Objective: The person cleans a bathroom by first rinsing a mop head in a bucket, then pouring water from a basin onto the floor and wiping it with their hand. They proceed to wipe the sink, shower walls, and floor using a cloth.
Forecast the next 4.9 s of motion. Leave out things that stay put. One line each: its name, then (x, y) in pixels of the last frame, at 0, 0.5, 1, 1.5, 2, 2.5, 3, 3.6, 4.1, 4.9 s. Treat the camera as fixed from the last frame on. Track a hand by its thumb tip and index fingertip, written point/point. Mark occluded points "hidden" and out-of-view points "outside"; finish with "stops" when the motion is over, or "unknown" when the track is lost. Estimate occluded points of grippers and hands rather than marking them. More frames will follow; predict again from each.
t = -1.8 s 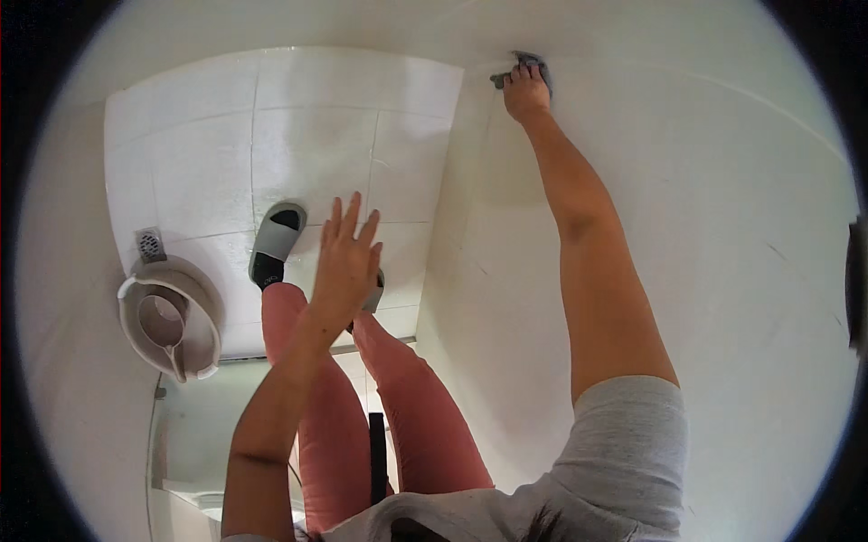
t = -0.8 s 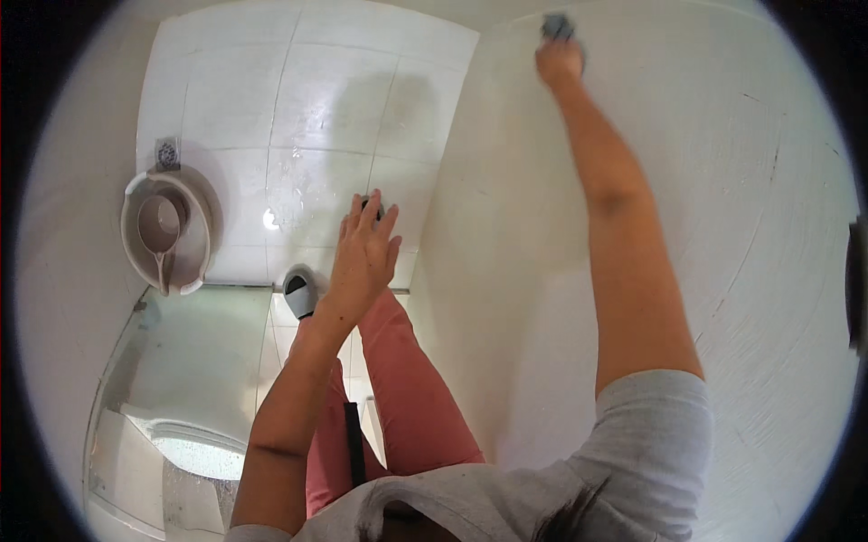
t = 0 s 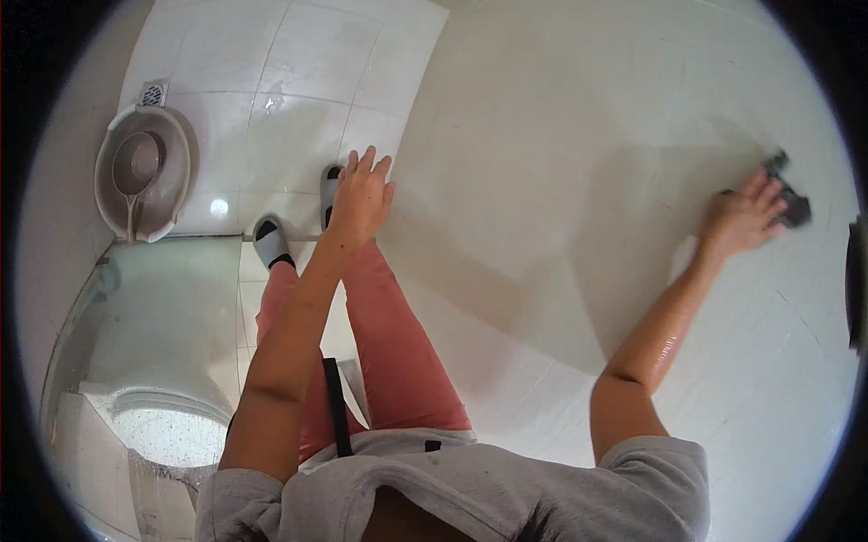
gray cleaning cloth: (784, 198) (421, 191) (439, 54) (387, 231) (403, 151) (453, 106) (415, 309) (388, 267) (504, 115) (721, 55)
left hand: (385, 184)/(382, 157) (342, 194)/(337, 173) (303, 169)/(303, 152) (322, 189)/(321, 170) (311, 187)/(309, 170) (317, 191)/(313, 174) (322, 194)/(318, 178) (309, 195)/(308, 178) (352, 187)/(353, 162) (401, 209)/(402, 177)
right hand: (734, 187)/(753, 158) (429, 192)/(432, 185) (431, 75)/(436, 70) (392, 233)/(393, 230) (402, 161)/(406, 159) (452, 120)/(449, 104) (412, 317)/(412, 310) (392, 274)/(393, 271) (508, 145)/(504, 129) (711, 65)/(706, 50)

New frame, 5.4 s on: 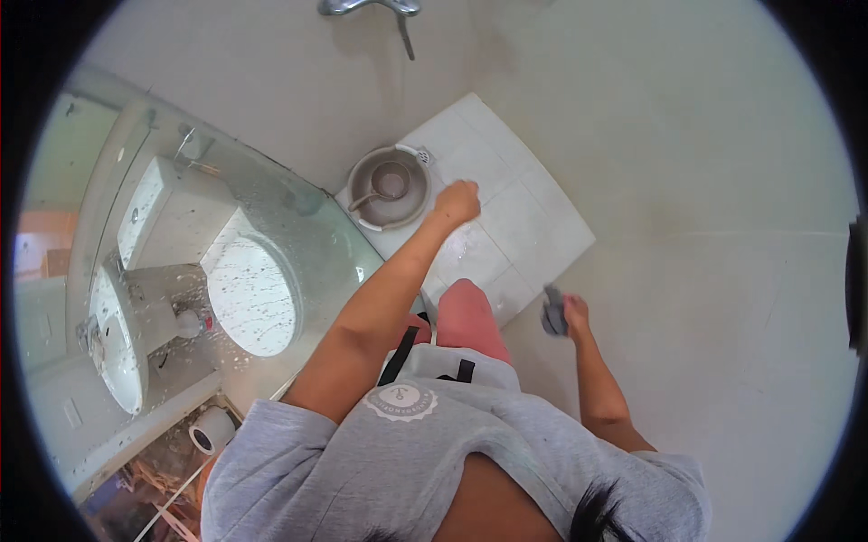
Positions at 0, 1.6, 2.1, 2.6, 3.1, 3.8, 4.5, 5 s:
gray cleaning cloth: (553, 312) hidden (198, 14) hidden outside (239, 81) (242, 136) (310, 95)
left hand: (474, 204)/(472, 190) (328, 121)/(312, 114) (347, 118)/(334, 110) (361, 74)/(348, 63) (354, 103)/(342, 93) (357, 168)/(345, 160) (383, 212)/(373, 209) (399, 238)/(391, 250)

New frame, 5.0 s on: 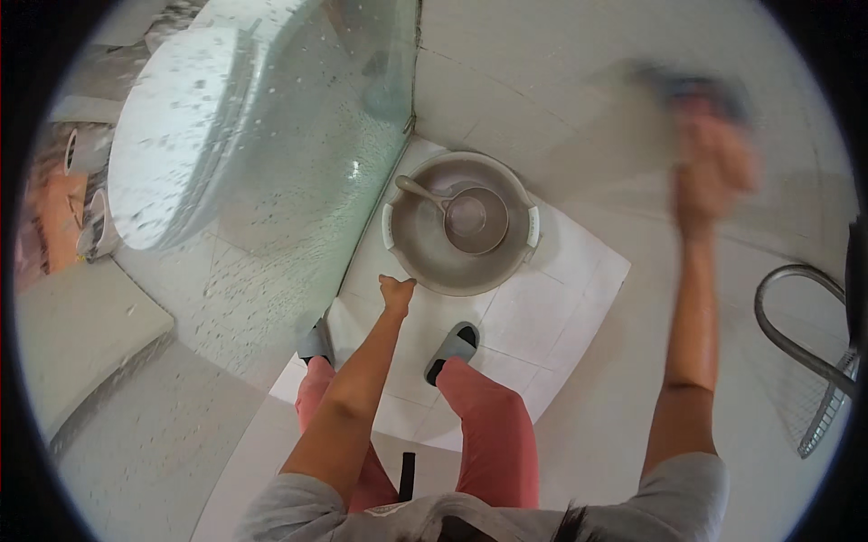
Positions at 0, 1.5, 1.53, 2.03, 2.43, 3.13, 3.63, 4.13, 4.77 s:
gray cleaning cloth: (694, 92) (619, 169) (605, 171) (701, 151) (804, 152) (846, 286) (771, 259) (751, 267) (756, 157)
metal shower hose: (762, 287) (762, 287) (762, 287) (762, 287) (762, 287) (762, 287) (785, 227) (769, 210) (792, 241)
left hand: (418, 278)/(396, 269) (443, 287)/(432, 275) (449, 282)/(439, 269) (431, 328)/(424, 309) (459, 321)/(454, 299) (819, 283)/(832, 226) (833, 261)/(826, 238) (810, 236)/(807, 209) (831, 248)/(824, 211)
right hand: (691, 153)/(687, 121) (626, 170)/(643, 182) (608, 174)/(620, 186) (715, 160)/(715, 174) (802, 147)/(820, 176) unknown

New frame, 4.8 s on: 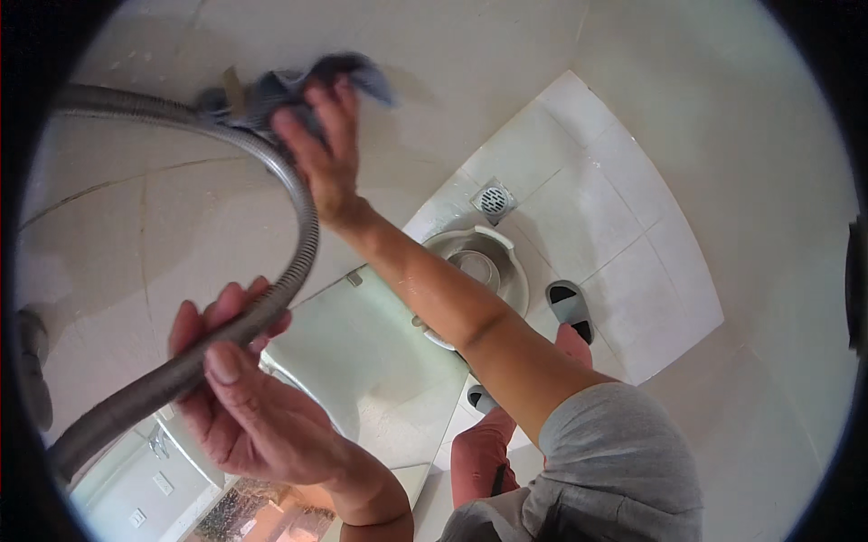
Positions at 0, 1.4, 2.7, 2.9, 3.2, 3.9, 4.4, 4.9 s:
gray cleaning cloth: (298, 95) (435, 174) (292, 269) (285, 215) (319, 133) outside (274, 248) (257, 138)
metal shower hose: (304, 210) hidden (320, 127) stops
left hand: (203, 362)/(185, 299) (465, 361)/(448, 351) (468, 396)/(454, 384) (435, 415)/(412, 398) (388, 457)/(361, 430) unknown
right hand: (307, 146)/(308, 100) (428, 175)/(429, 179) (302, 240)/(297, 248) (296, 185)/(287, 194) (316, 81)/(330, 77) outside (269, 235)/(230, 184) (270, 140)/(232, 99)

